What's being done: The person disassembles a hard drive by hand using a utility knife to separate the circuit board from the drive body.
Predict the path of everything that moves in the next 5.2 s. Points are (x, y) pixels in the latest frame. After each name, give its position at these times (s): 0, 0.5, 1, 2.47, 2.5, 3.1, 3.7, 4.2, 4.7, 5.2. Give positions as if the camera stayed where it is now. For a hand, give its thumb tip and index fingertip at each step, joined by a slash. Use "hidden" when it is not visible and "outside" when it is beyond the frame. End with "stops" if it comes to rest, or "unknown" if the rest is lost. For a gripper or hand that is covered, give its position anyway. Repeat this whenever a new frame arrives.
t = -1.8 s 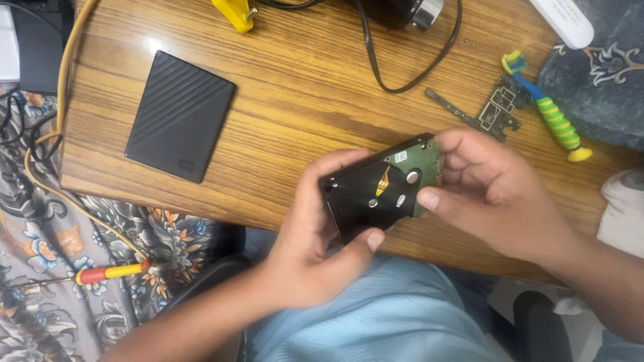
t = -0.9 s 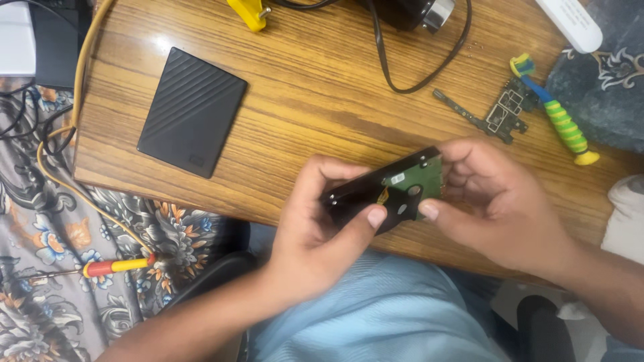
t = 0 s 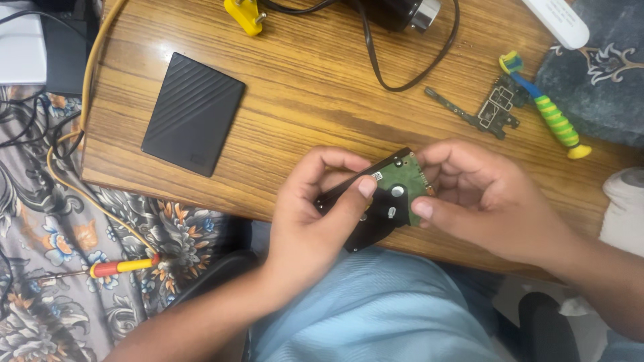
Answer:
bare hard drive with green circuit board: (372, 200) (375, 201) (377, 205) (377, 191) (377, 192) (378, 191) (380, 190) (379, 190) (389, 197) (396, 210)
left hand: (370, 184)/(366, 170) (370, 182)/(370, 167) (388, 187)/(387, 172) (372, 172)/(371, 155) (372, 172)/(371, 155) (378, 176)/(372, 154) (380, 176)/(373, 155) (378, 178)/(372, 156) (369, 187)/(365, 171) (397, 222)/(384, 194)
right hand: (421, 210)/(406, 173) (419, 208)/(407, 173) (417, 214)/(405, 179) (411, 205)/(393, 168) (410, 205)/(393, 168) (412, 205)/(396, 167) (412, 203)/(400, 164) (411, 203)/(395, 169) (409, 206)/(399, 175) (398, 230)/(393, 197)

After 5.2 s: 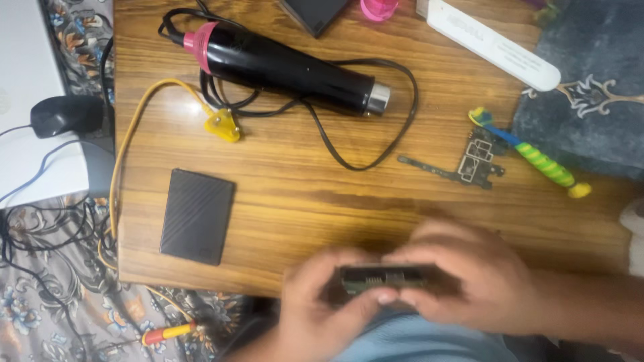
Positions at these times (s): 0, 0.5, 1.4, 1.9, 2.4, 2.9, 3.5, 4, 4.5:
bare hard drive with green circuit board: (387, 280) (382, 300) (385, 305) (385, 307) (388, 307) (391, 305) (391, 299) stops
left hand: (389, 293)/(373, 267) (393, 309)/(372, 279) (392, 317)/(374, 287) (387, 317)/(375, 289) (392, 315)/(375, 287) (387, 318)/(376, 288) (371, 324)/(379, 275) (382, 327)/(384, 315) (389, 322)/(384, 313)
right hand: (394, 298)/(384, 266) (419, 319)/(392, 276) (402, 312)/(398, 281) (406, 309)/(399, 283) (406, 307)/(399, 281) (414, 313)/(408, 282) (415, 315)/(407, 287) (413, 308)/(410, 272) (412, 309)/(409, 273)

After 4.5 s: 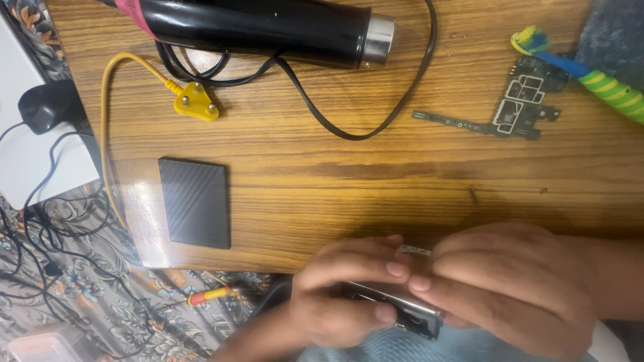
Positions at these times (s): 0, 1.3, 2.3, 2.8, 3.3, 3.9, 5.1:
bare hard drive with green circuit board: (397, 293) (411, 297) (410, 217) (399, 212) (373, 224) (375, 235) (374, 225)
left hand: (399, 315)/(389, 312) (407, 316)/(384, 288) (375, 241)/(372, 206) (359, 220)/(361, 194) (430, 296)/(290, 236) (382, 276)/(361, 210) (417, 274)/(416, 252)
right hand: (420, 311)/(412, 271) (423, 316)/(412, 282) (432, 210)/(420, 184) (424, 212)/(406, 192) (411, 233)/(392, 170) (536, 37)/(532, 13) (501, 224)/(513, 209)

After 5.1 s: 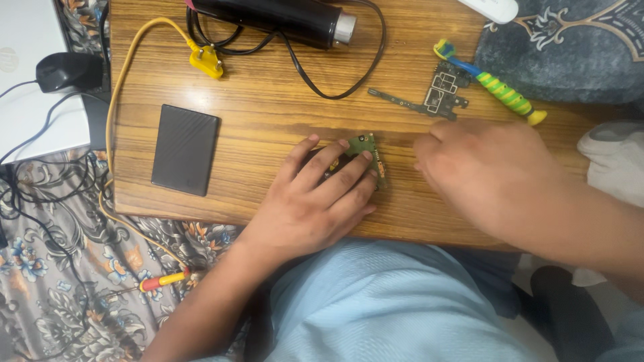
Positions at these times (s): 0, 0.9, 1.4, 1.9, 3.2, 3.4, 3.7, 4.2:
left hand: (370, 207)/(372, 177) (365, 198)/(371, 163) (374, 201)/(362, 143) (374, 201)/(344, 118) (370, 200)/(342, 118) stops
right hand: (429, 167)/(437, 159) (436, 119)/(432, 99) (414, 134)/(410, 121) (391, 140)/(386, 125) (391, 150)/(375, 137) (386, 151)/(373, 137) (382, 149)/(374, 134) (386, 150)/(381, 136)

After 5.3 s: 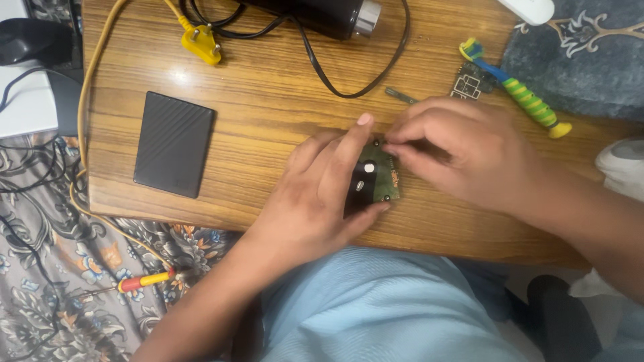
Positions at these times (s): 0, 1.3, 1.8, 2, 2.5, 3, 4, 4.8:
bare hard drive with green circuit board: (359, 174) (362, 176) (361, 173) (361, 172) (359, 173) (371, 176) (384, 167) (381, 175)
small metal screwdriver bit: (383, 144) (396, 146) (373, 158) (373, 157) hidden hidden (418, 129) hidden
left hand: (383, 209)/(360, 118) (385, 211)/(365, 119) (385, 210)/(364, 116) (385, 208)/(364, 113) (381, 208)/(359, 115) (392, 210)/(373, 112) (401, 210)/(391, 112) (400, 208)/(395, 132)
right hand: (394, 154)/(396, 138) (399, 157)/(398, 143) (397, 161)/(393, 139) (383, 177)/(385, 154) (381, 184)/(377, 163) (386, 183)/(395, 161) (429, 135)/(424, 121) (418, 182)/(408, 142)

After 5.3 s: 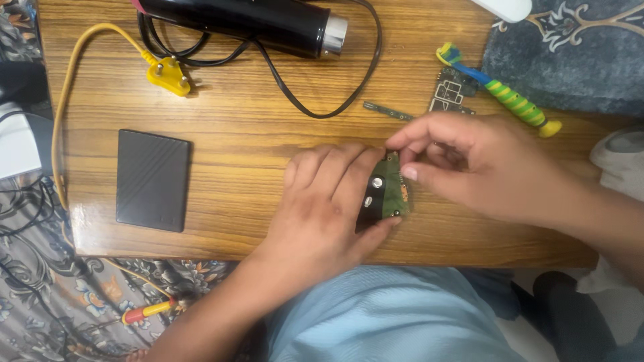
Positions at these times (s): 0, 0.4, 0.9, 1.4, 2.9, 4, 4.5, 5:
bare hard drive with green circuit board: (367, 191) (366, 190) (369, 188) (370, 187) (368, 190) (371, 189) (374, 189) (383, 192)
white utility knife: (501, 6) (501, 6) (501, 6) (501, 6) (501, 6) (481, 234) (487, 226) (505, 224)
left hand: (391, 222)/(377, 150) (393, 221)/(376, 148) (392, 217)/(373, 144) (393, 217)/(376, 144) (393, 218)/(372, 147) (396, 218)/(376, 144) (401, 216)/(376, 148) (387, 231)/(368, 159)
right hand: (406, 176)/(389, 148) (406, 178)/(389, 151) (439, 201)/(425, 182) (430, 211)/(411, 202) (465, 180)/(449, 159) (484, 259)/(479, 223) (482, 251)/(488, 215) (484, 243)/(484, 208)

